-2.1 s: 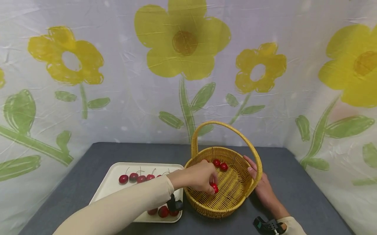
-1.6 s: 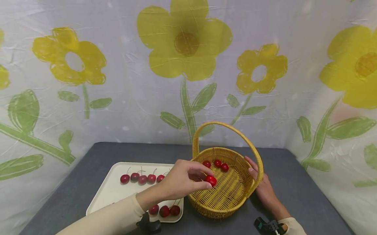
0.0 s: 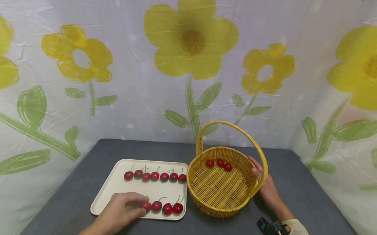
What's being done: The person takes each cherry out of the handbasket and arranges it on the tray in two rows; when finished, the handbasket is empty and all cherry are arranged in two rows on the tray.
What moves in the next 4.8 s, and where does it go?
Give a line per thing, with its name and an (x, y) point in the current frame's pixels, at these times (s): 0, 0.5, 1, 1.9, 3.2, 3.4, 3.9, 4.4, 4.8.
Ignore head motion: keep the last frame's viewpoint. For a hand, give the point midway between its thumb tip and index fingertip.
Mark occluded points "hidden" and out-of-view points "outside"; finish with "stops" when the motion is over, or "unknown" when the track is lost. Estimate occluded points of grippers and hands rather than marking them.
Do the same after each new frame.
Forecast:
red cherry: (228, 167) (228, 167) (228, 167) (228, 167) hidden hidden (236, 175) (226, 178) (200, 182)
left hand: (145, 205) (144, 196) (175, 174) (221, 159) (226, 167) (225, 172) (232, 175) (222, 175) (197, 178)

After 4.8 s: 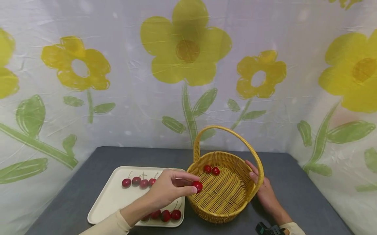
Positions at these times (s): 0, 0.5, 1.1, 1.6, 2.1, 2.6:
red cherry: (197, 187) (156, 196) (130, 213) (132, 214) (134, 214) hidden
left hand: (194, 183) (154, 193) (130, 212) (134, 212) (155, 187) (194, 169)

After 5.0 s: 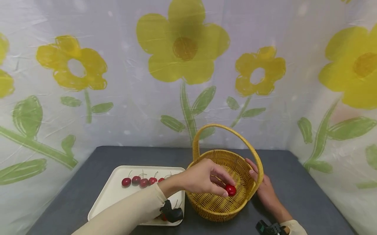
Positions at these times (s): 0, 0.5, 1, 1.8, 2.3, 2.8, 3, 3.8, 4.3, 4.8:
red cherry: (230, 191) (202, 197) (153, 197) (122, 213) (121, 215) stops
red cherry: hidden (206, 169) (206, 169) (206, 169) (206, 169) (206, 169) (206, 169) (206, 169) (206, 172) (206, 176)
left hand: (226, 190) (199, 195) (152, 194) (122, 211) (123, 210) (147, 176) (169, 168) (215, 159) (209, 165) (207, 173)

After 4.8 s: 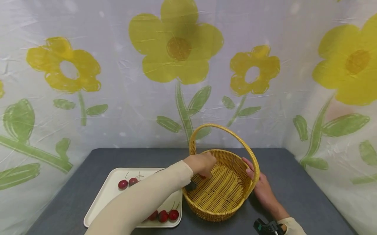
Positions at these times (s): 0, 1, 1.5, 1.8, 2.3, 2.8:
red cherry: (203, 176) (210, 176) (162, 188) (126, 196) (104, 217) (107, 219)
left hand: (204, 173) (206, 177) (161, 187) (124, 195) (103, 216) (109, 213)

